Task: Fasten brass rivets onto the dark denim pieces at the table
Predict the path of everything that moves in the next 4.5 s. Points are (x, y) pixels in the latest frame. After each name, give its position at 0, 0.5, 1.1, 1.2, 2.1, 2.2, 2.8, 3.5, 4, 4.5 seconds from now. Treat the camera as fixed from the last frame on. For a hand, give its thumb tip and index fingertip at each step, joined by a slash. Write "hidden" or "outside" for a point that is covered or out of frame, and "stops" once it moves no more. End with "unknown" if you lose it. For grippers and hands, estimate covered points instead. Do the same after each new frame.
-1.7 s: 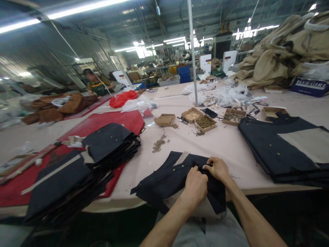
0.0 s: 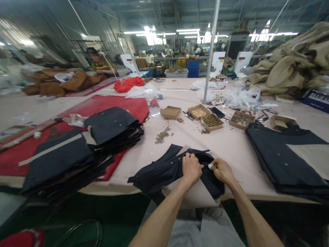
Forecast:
dark denim bag piece with beige pocket: (177, 177) (177, 176) (173, 177) (173, 176) (170, 172) (169, 172) (171, 171) (167, 172) (170, 172) (170, 171)
small bunch of brass rivets: (205, 131) (205, 131) (205, 131) (205, 131) (199, 129) (198, 129) (193, 132) (204, 146) (207, 146) (207, 146)
left hand: (204, 164)/(199, 165) (205, 163)/(199, 162) (200, 171)/(205, 171) (200, 171)/(204, 170) (197, 172)/(201, 169) (197, 172)/(201, 169) (197, 171)/(201, 169) (197, 169)/(201, 167) (198, 171)/(201, 168) (198, 166)/(203, 165)
right hand: (213, 166)/(212, 166) (213, 167)/(213, 166) (212, 147)/(213, 147) (208, 139)/(208, 139) (197, 132)/(197, 125) (197, 132)/(196, 125) (191, 133)/(187, 130) (206, 149)/(200, 144) (193, 132)/(192, 127) (208, 146)/(201, 141)

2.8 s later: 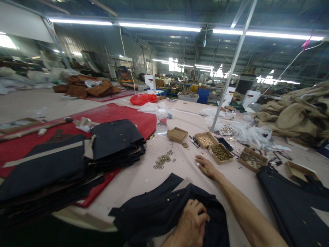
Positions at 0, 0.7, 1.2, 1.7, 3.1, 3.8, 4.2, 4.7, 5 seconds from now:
dark denim bag piece with beige pocket: (171, 214) (166, 216) (171, 217) (170, 215) (173, 223) (175, 220) (174, 222) stops
small bunch of brass rivets: (202, 163) (215, 187) (219, 189) stops
single brass rivet: hidden hidden hidden hidden hidden hidden (229, 190) (231, 199) (214, 218)
left hand: (203, 225)/(210, 222) (204, 221)/(210, 220) (205, 224)/(210, 221) (206, 218)/(213, 217) (207, 224)/(211, 221) (209, 224)/(213, 223) (209, 227)/(215, 225) (207, 229)/(214, 227) (207, 231)/(214, 227)
right hand: (199, 165)/(196, 159) (217, 192)/(210, 182) (203, 164)/(202, 158) (220, 189)/(212, 180) (209, 178)/(203, 171) (231, 193)/(228, 191) (233, 195)/(232, 197) (232, 203)/(231, 203) (223, 221)/(220, 219)

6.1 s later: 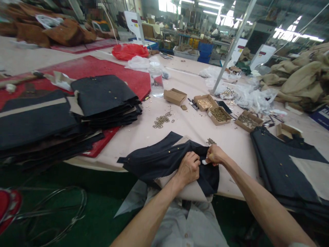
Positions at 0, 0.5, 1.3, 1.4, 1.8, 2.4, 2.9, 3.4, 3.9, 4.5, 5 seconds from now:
dark denim bag piece with beige pocket: (171, 165) (169, 168) (169, 167) (169, 166) (171, 168) (172, 171) (169, 172) (164, 170) (169, 171) (171, 169) (172, 171)
small brass washer: hidden hidden hidden hidden hidden hidden (165, 120) (169, 128) (198, 161) stops
left hand: (198, 166)/(201, 167) (195, 169)/(200, 169) (196, 169)/(201, 166) (196, 169)/(201, 165) (195, 170)/(201, 166) (193, 174)/(197, 169) (192, 176)/(195, 172) (191, 177)/(194, 173) (195, 161)/(196, 159) (199, 161)/(198, 162) (199, 161)/(198, 162)
right hand: (205, 164)/(208, 160) (207, 166)/(210, 162) (209, 168)/(205, 166) (209, 167)/(206, 166) (205, 163)/(205, 161) (203, 163)/(206, 163) (171, 127)/(168, 123) (171, 129)/(172, 128) (201, 163)/(202, 162) (206, 162)/(205, 160) (202, 166)/(201, 160)

